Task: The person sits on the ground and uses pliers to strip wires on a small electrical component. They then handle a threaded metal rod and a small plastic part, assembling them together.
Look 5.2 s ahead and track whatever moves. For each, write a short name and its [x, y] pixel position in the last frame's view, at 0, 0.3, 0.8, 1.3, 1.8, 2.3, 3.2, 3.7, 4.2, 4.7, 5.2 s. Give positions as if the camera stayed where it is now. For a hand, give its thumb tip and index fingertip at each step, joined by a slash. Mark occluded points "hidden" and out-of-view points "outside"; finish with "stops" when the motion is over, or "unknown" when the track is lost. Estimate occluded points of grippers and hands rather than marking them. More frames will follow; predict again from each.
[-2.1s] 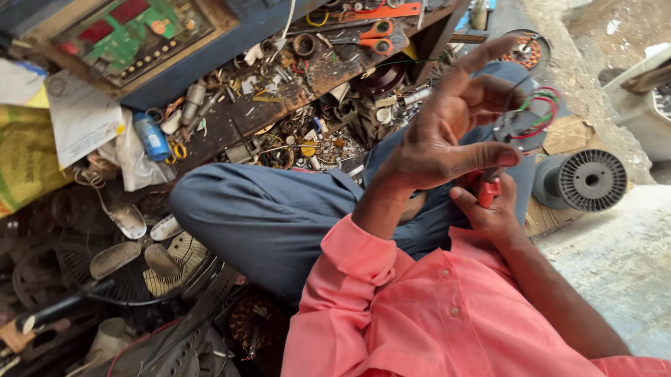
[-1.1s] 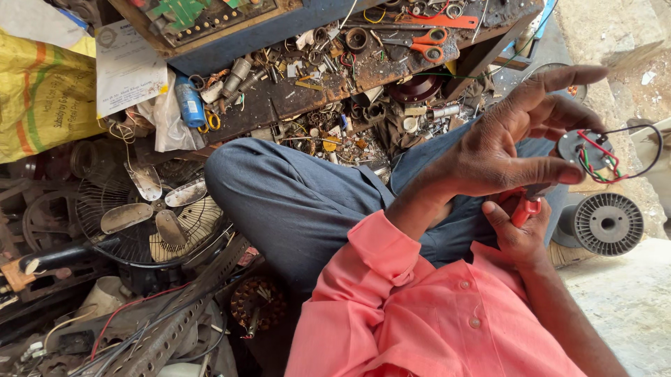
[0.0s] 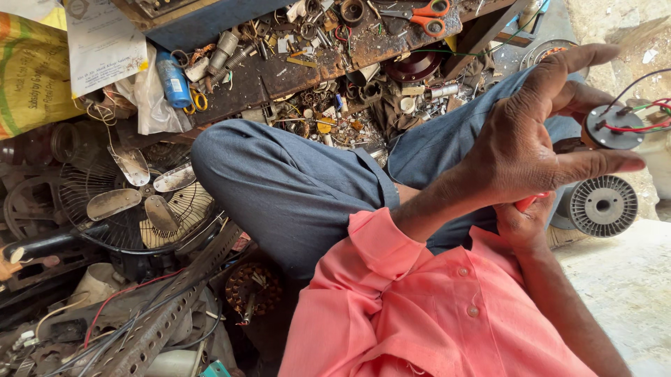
red-handled pliers: [526, 202] [530, 195] [524, 197] [464, 118] [456, 56] [459, 46] [450, 53] [455, 54] [449, 53] [401, 72] [344, 63]
small round motor with wires: [612, 128] [610, 130] [610, 123] [501, 7] outside outside outside outside outside outside [292, 14]
left hand: [622, 174]/[599, 67] [600, 159]/[596, 54] [605, 170]/[585, 70] [481, 69]/[424, 8] [274, 34]/[259, 8] [268, 31]/[269, 29] [242, 23]/[238, 17] [247, 65]/[245, 53] [257, 54]/[257, 48] [255, 40]/[257, 23] [201, 37]/[188, 43]
right hand: [491, 187]/[511, 160] [490, 186]/[501, 169] [488, 185]/[502, 168] [440, 116]/[450, 99] [423, 79]/[437, 52] [424, 77]/[443, 43] [415, 83]/[428, 58] [418, 83]/[433, 57] [417, 84]/[429, 59] [398, 102]/[406, 70] [348, 85]/[366, 82]

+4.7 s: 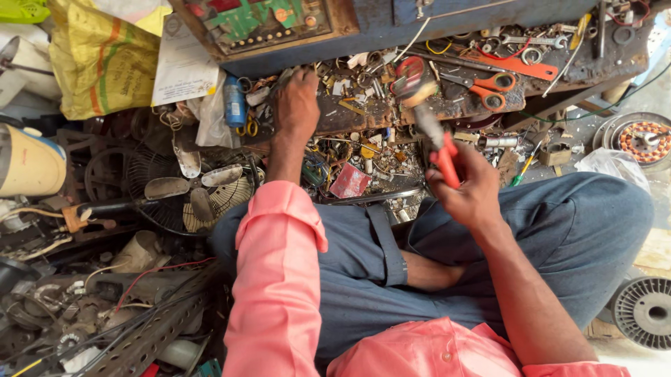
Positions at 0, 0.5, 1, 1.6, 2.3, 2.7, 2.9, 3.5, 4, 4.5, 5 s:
red-handled pliers: [440, 147] [389, 117] [387, 106] [375, 115] [361, 108] stops
small round motor with wires: [414, 84] [345, 74] [339, 77] [339, 77] [339, 77] [339, 77] [339, 77] hidden hidden hidden hidden
threaded metal rod: hidden [274, 97] [277, 97] [280, 98] [376, 126] [395, 107] [396, 107] [404, 133] [404, 135] [400, 141] [402, 148]
small metal pin: hidden hidden hidden hidden [355, 121] [298, 84] [304, 92] [392, 146] [394, 146] [393, 146] [387, 140]
left hand: [308, 86]/[313, 71] [255, 89]/[242, 93] [262, 83]/[251, 92] [259, 84]/[249, 93] [365, 124]/[355, 123] [310, 89]/[305, 78] [307, 97]/[308, 85] [387, 152]/[383, 143] [395, 151]/[388, 146] [384, 143]/[390, 145] [389, 153]/[395, 145]
right hand: [430, 175]/[446, 146] [388, 140]/[407, 138] [407, 141]/[398, 137] [379, 125]/[383, 108] [390, 141]/[383, 150] [402, 129]/[391, 120] [406, 128]/[398, 112] [404, 162]/[401, 140] [401, 160]/[406, 136] [405, 159]/[407, 140] [408, 164]/[411, 142]

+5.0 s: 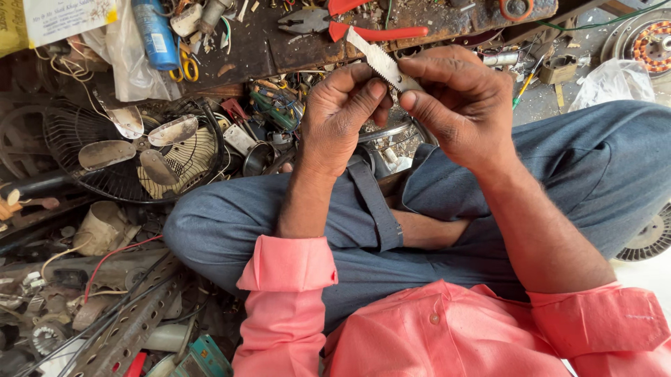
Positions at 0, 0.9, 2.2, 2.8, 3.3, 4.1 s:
threaded metal rod: [398, 78] [401, 69] [403, 68] [396, 71] [398, 62] [396, 81]
small metal pin: [377, 68] [361, 53] [383, 66] [391, 74] [383, 68] hidden
left hand: [380, 85]/[386, 73] [349, 72]/[362, 39] [384, 81]/[383, 61] [387, 79]/[381, 66] [378, 73]/[369, 73] [382, 96]/[389, 83]
right hand: [406, 100]/[410, 68] [407, 85]/[400, 60] [406, 87]/[404, 54] [399, 93]/[399, 52] [402, 91]/[405, 60] [415, 97]/[430, 51]

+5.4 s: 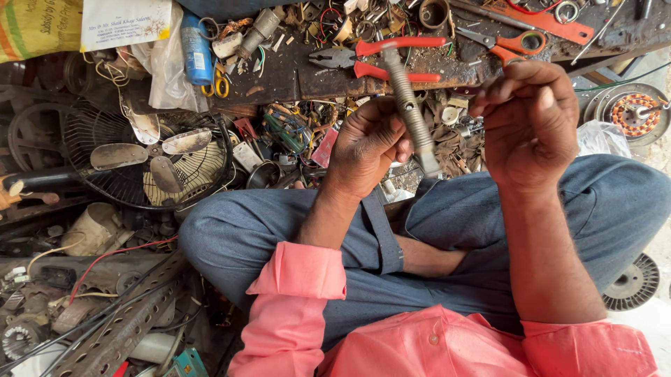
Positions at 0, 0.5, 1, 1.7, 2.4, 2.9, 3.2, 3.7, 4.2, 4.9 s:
threaded metal rod: [410, 109] [416, 115] [412, 112] [416, 112] [427, 127] [428, 124] [425, 122] [422, 120] [443, 128] [432, 116]
left hand: [395, 123]/[404, 109] [402, 128]/[411, 111] [393, 127]/[406, 106] [397, 127]/[408, 115] [407, 142]/[419, 118] [412, 136]/[420, 118] [406, 135]/[415, 115] [404, 130]/[415, 113] [426, 134]/[430, 127] [365, 100]/[374, 77]
right hand: [549, 97]/[516, 84] [531, 99]/[527, 65] [579, 93]/[526, 99] [536, 125]/[491, 82] [564, 81]/[519, 62] [486, 117]/[487, 104] [483, 122]/[487, 107] [483, 130]/[477, 105] [450, 142]/[443, 113] [454, 117]/[429, 124]

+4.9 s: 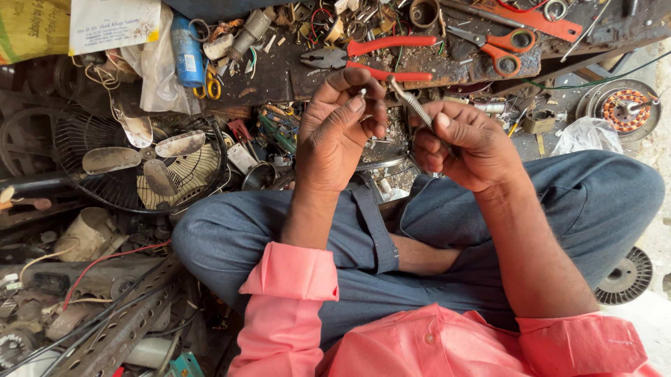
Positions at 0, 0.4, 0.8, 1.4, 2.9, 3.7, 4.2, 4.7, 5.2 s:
threaded metal rod: [424, 115] [409, 123] [399, 92] [411, 83] [418, 98] [410, 83] [409, 83] [436, 58] [452, 45]
small metal pin: [362, 93] hidden hidden hidden hidden hidden hidden [264, 72] [326, 91]
left hand: [356, 101]/[364, 78] [364, 96]/[366, 87] [338, 86]/[337, 79] [348, 95]/[349, 83] [337, 111]/[342, 103] [343, 93]/[347, 78] [344, 89]/[349, 78] [269, 80]/[258, 55] [321, 99]/[323, 83]
right hand: [445, 116]/[420, 124] [436, 118]/[411, 125] [473, 95]/[468, 76] [495, 82]/[484, 75] [514, 99]/[499, 99] [486, 87]/[482, 77] [483, 83]/[482, 71] [483, 75]/[474, 79] [500, 65]/[491, 71]

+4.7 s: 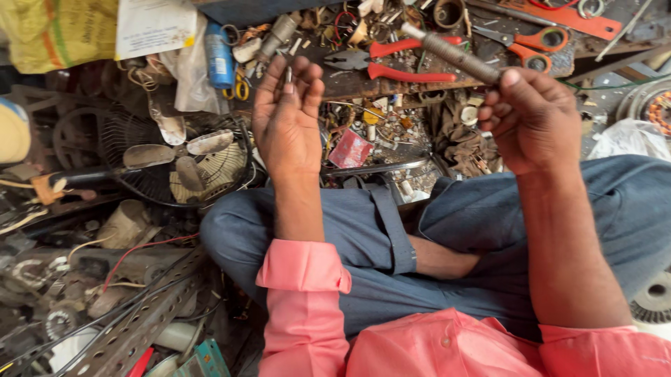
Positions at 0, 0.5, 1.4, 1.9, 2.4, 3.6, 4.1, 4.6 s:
threaded metal rod: [461, 59] [479, 46] [466, 52] [471, 45] [453, 63] [459, 46] [468, 52] [470, 56]
small metal pin: [288, 74] [349, 93] hidden hidden hidden hidden hidden hidden
beige plastic spool-shaped part: hidden hidden hidden [349, 11] [422, 60] [438, 55] [448, 62] [449, 67]
left hand: [292, 82]/[283, 58] [343, 101]/[346, 85] [348, 34]/[356, 17] [356, 32]/outside [422, 77]/[418, 38] [446, 82]/[432, 38] [450, 91]/[444, 44] [448, 97]/[446, 46]
right hand: [511, 76]/[502, 80] [531, 65]/[521, 71] [520, 74]/[509, 85] [527, 74]/[512, 83] [507, 88]/[492, 85] [472, 102]/[473, 101] [470, 109]/[485, 63] [491, 95]/[484, 71]

